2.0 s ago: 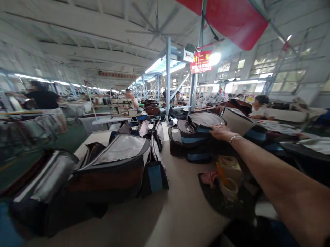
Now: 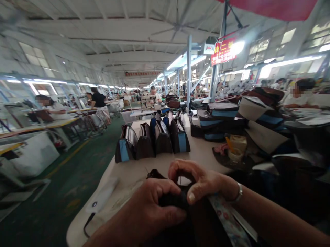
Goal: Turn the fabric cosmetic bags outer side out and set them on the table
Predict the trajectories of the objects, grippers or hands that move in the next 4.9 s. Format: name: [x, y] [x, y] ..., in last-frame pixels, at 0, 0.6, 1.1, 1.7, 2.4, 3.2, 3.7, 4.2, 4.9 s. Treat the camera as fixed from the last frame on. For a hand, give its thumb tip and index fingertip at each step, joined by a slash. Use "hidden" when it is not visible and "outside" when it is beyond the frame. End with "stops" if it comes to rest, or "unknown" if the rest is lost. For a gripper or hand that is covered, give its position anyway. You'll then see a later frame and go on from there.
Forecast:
dark cosmetic bag with brown and royal blue stripes: [188, 216] [190, 217] [194, 217] [195, 219] [196, 222] [195, 231] [188, 224] [187, 221] [188, 227]
left hand: [184, 214]/[184, 206] [188, 194]/[185, 195] [194, 192]/[186, 195] [188, 194]/[185, 196] [187, 189]/[187, 201] [188, 196]/[183, 209] [173, 197]/[169, 201] [163, 192]/[163, 197] [183, 206]/[179, 210]
right hand: [189, 212]/[175, 186] [196, 199]/[189, 190] [196, 188]/[192, 187] [194, 193]/[191, 189] [194, 195]/[193, 194] [193, 205]/[198, 207] [192, 194]/[198, 199] [191, 193]/[198, 198] [194, 204]/[201, 205]

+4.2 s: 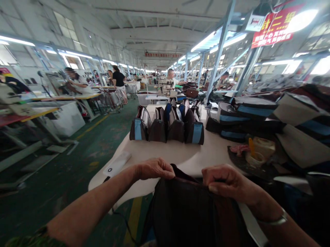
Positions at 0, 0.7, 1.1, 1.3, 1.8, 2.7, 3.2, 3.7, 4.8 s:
dark cosmetic bag with brown and royal blue stripes: [195, 211] [200, 220] [201, 226] [196, 220] [195, 224] [182, 232] [188, 221] [185, 220] [178, 222]
left hand: [174, 178]/[172, 182] [200, 200]/[192, 201] [207, 203]/[187, 202] [182, 194]/[176, 193] [194, 183]/[195, 176] [197, 212]/[183, 199] [195, 195]/[189, 193] [191, 191]/[184, 194] [177, 190]/[177, 199]
right hand: [210, 189]/[215, 195] [214, 202]/[219, 204] [208, 202]/[214, 205] [208, 196]/[214, 202] [201, 191]/[211, 195] [198, 207]/[205, 204] [197, 185]/[197, 192] [193, 181]/[194, 191] [187, 190]/[187, 191]

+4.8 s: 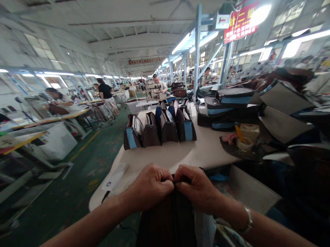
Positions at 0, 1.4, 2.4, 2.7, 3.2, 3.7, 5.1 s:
dark cosmetic bag with brown and royal blue stripes: [173, 216] [170, 222] [170, 226] [169, 224] [171, 217] [165, 223] [167, 209]
right hand: [179, 186]/[178, 187] [181, 194]/[193, 200] [173, 202]/[190, 200] [177, 192]/[191, 196] [171, 181]/[182, 188] [158, 192]/[168, 192] [191, 175]/[183, 172]

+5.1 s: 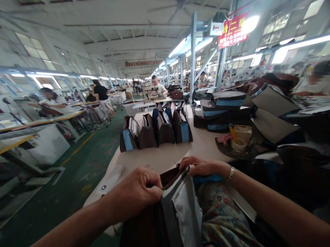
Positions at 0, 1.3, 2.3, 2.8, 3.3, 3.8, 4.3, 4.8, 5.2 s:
dark cosmetic bag with brown and royal blue stripes: [164, 209] [174, 225] [193, 216] [191, 217] [185, 235] [194, 231] [176, 227] outside [181, 240]
left hand: [159, 195]/[156, 201] [159, 205]/[163, 195] [187, 197]/[184, 196] [185, 192]/[184, 201] [182, 209]/[173, 226] [180, 212]/[182, 221] [151, 212]/[154, 214] [179, 224]/[175, 225] [178, 221]/[177, 227]
right hand: [188, 175]/[180, 173] [169, 206]/[170, 189] [192, 193]/[191, 188] [188, 190]/[188, 189] [195, 214]/[188, 226] [192, 198]/[197, 200] [173, 213]/[168, 196] [182, 229]/[179, 208] [187, 221]/[180, 207]

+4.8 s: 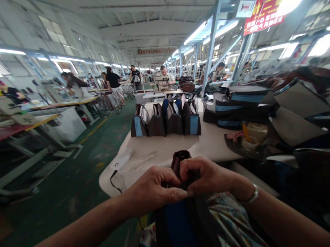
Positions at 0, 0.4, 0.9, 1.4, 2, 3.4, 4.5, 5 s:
dark cosmetic bag with brown and royal blue stripes: [185, 213] [186, 208] [185, 210] [181, 212] [183, 217] [204, 163] [226, 88] [233, 90]
dark cosmetic bag with light blue stripe: [191, 121] [191, 121] [191, 121] [191, 121] [191, 121] [191, 121] [191, 121] [193, 132]
left hand: [186, 195]/[181, 197] [184, 194]/[184, 198] [179, 190]/[176, 199] [178, 186]/[166, 198] [176, 194]/[169, 206] [185, 126]/[180, 141] unknown
right hand: [188, 200]/[185, 184] [193, 195]/[187, 184] [186, 188]/[185, 186] [185, 192]/[184, 197] [180, 195]/[184, 200] [205, 150]/[217, 155] [220, 92]/[217, 97] [191, 124]/[191, 122]

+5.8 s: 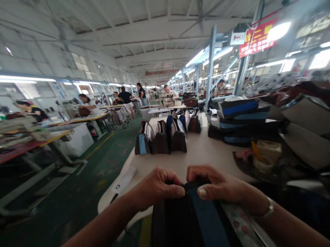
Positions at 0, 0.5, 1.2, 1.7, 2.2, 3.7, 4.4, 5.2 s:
dark cosmetic bag with light blue stripe: [193, 216] [200, 226] [205, 226] [205, 229] [205, 230] [203, 231] [204, 235] [206, 241]
left hand: [188, 195]/[183, 196] [191, 197]/[188, 201] [202, 205]/[195, 202] [196, 203]/[194, 202] [201, 205]/[193, 204] [193, 201]/[190, 207] [193, 190]/[190, 207] [192, 197]/[189, 209]
right hand: [197, 204]/[197, 192] [196, 198]/[199, 197] [206, 196]/[206, 196] [205, 199]/[205, 198] [204, 199]/[205, 200] [208, 203]/[204, 200] [205, 201]/[204, 207] [201, 198]/[209, 204]

